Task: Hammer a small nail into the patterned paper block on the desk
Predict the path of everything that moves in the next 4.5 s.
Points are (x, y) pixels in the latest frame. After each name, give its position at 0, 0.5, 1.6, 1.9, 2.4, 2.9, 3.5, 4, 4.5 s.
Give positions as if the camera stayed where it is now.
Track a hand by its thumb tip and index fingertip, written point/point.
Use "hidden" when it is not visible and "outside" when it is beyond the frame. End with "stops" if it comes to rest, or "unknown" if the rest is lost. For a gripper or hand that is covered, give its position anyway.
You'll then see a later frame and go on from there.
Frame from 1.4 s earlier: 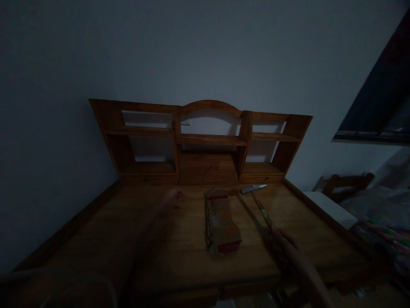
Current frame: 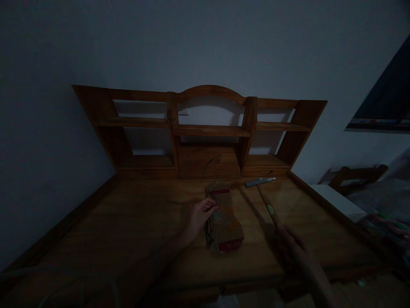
wooden-handled hammer: (267, 204) (267, 205) (245, 214) (244, 215) (245, 215) (242, 222) (245, 222) (262, 208) (271, 218)
right hand: (279, 227)/(277, 233) (279, 229)/(276, 234) (277, 245)/(273, 233) (279, 249)/(274, 234) (277, 250)/(273, 234) (271, 255)/(268, 240) (274, 255)/(271, 242) (283, 246)/(283, 239) (292, 257)/(291, 250)

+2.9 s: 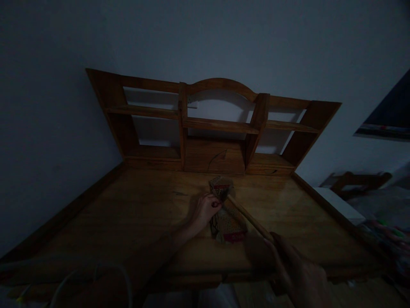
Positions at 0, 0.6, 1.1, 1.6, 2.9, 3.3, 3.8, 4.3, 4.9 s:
wooden-handled hammer: (247, 216) (250, 216) (268, 204) (275, 214) (272, 205) (268, 207) (263, 205) stops
small nail: hidden hidden hidden hidden (175, 183) (201, 183) (216, 195) (221, 199) (223, 204)
left hand: (219, 205)/(221, 207) (221, 205)/(221, 206) (219, 201)/(225, 196) (216, 203)/(227, 202) (176, 180)/(174, 179) (201, 184)/(200, 175) (215, 198)/(216, 192) (220, 199)/(220, 200) (223, 205)/(224, 205)
right hand: (276, 248)/(272, 235) (278, 249)/(275, 236) (287, 240)/(287, 235) (294, 252)/(292, 245) (288, 234)/(283, 229) (283, 232)/(277, 228) (281, 233)/(277, 230) stops

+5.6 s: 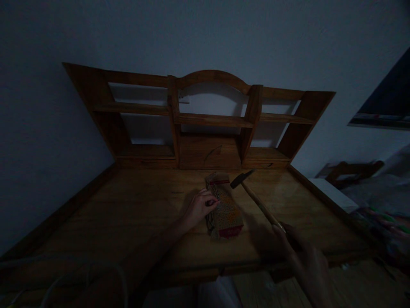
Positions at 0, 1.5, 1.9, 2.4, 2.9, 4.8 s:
wooden-handled hammer: (255, 200) (245, 215) (253, 204) (251, 204) (243, 212) (269, 205)
left hand: (220, 203)/(218, 205) (219, 205)/(219, 208) (219, 204)/(218, 205) (218, 200)/(218, 200) (217, 201)/(217, 202) (185, 188)/(184, 187)
right hand: (279, 233)/(279, 225) (272, 246)/(270, 235) (280, 246)/(279, 230) (278, 243)/(276, 231) (268, 243)/(267, 230) (287, 235)/(286, 232)

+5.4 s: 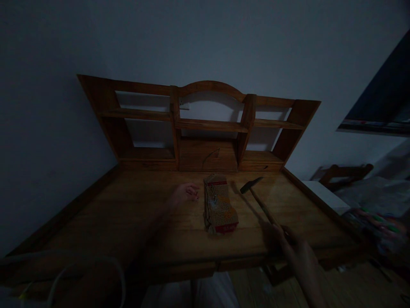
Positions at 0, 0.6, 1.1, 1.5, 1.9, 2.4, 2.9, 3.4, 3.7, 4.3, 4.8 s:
wooden-handled hammer: (260, 204) (260, 204) (260, 205) (255, 206) (248, 205) (244, 208) (243, 209) (246, 206) (247, 204) (239, 212) (247, 205)
small nail: (197, 193) (217, 200) (217, 204) (217, 203) (217, 205) (216, 205) (216, 206) (217, 207) (214, 202) (215, 204) (214, 200)
left hand: (199, 198)/(198, 192) (216, 199)/(216, 200) (216, 204)/(217, 205) (217, 204)/(215, 207) (217, 205)/(215, 207) (217, 206)/(215, 208) (216, 206)/(214, 209) (217, 207)/(215, 209) (213, 202)/(214, 202) stops
right hand: (277, 230)/(278, 228) (277, 230)/(277, 228) (277, 230)/(278, 229) (274, 233)/(276, 230) (274, 245)/(275, 232) (273, 251)/(272, 234) (271, 251)/(269, 234) (274, 246)/(274, 231) (274, 242)/(275, 229) (261, 240)/(261, 231) (269, 240)/(270, 230)

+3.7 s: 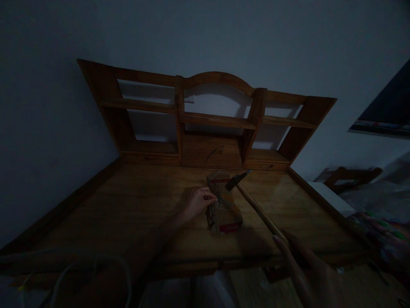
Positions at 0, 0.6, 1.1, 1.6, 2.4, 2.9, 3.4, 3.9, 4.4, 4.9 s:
wooden-handled hammer: (254, 204) (244, 212) (253, 206) (247, 213) (247, 214) (264, 209) (266, 211) (263, 211) stops
left hand: (217, 200)/(218, 200) (218, 202)/(219, 203) (218, 199)/(218, 201) (221, 206)/(219, 207) (221, 207)/(220, 207) (214, 198)/(225, 196) (213, 198)/(223, 192) (211, 197)/(224, 190) (211, 197)/(222, 186) (211, 197)/(220, 182)
right hand: (282, 246)/(283, 232) (268, 243)/(267, 233) (277, 244)/(276, 233) (276, 252)/(273, 237) (275, 252)/(272, 239) (283, 242)/(279, 238) stops

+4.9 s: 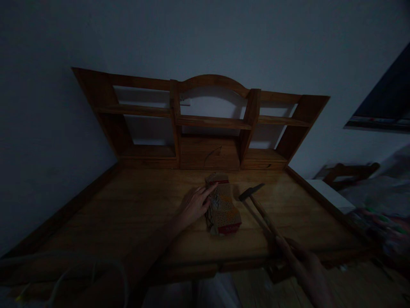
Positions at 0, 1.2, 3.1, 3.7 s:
wooden-handled hammer: (260, 211) (260, 213) (299, 199) (286, 194)
patterned paper block: (223, 206) (223, 206) (271, 204) (275, 197)
left hand: (209, 198)/(218, 183) (208, 197)/(215, 179) (263, 218)/(255, 186) (249, 200)/(254, 193)
right hand: (280, 242)/(278, 239) (280, 241)/(277, 240) (311, 224)/(309, 231) (297, 205)/(299, 216)

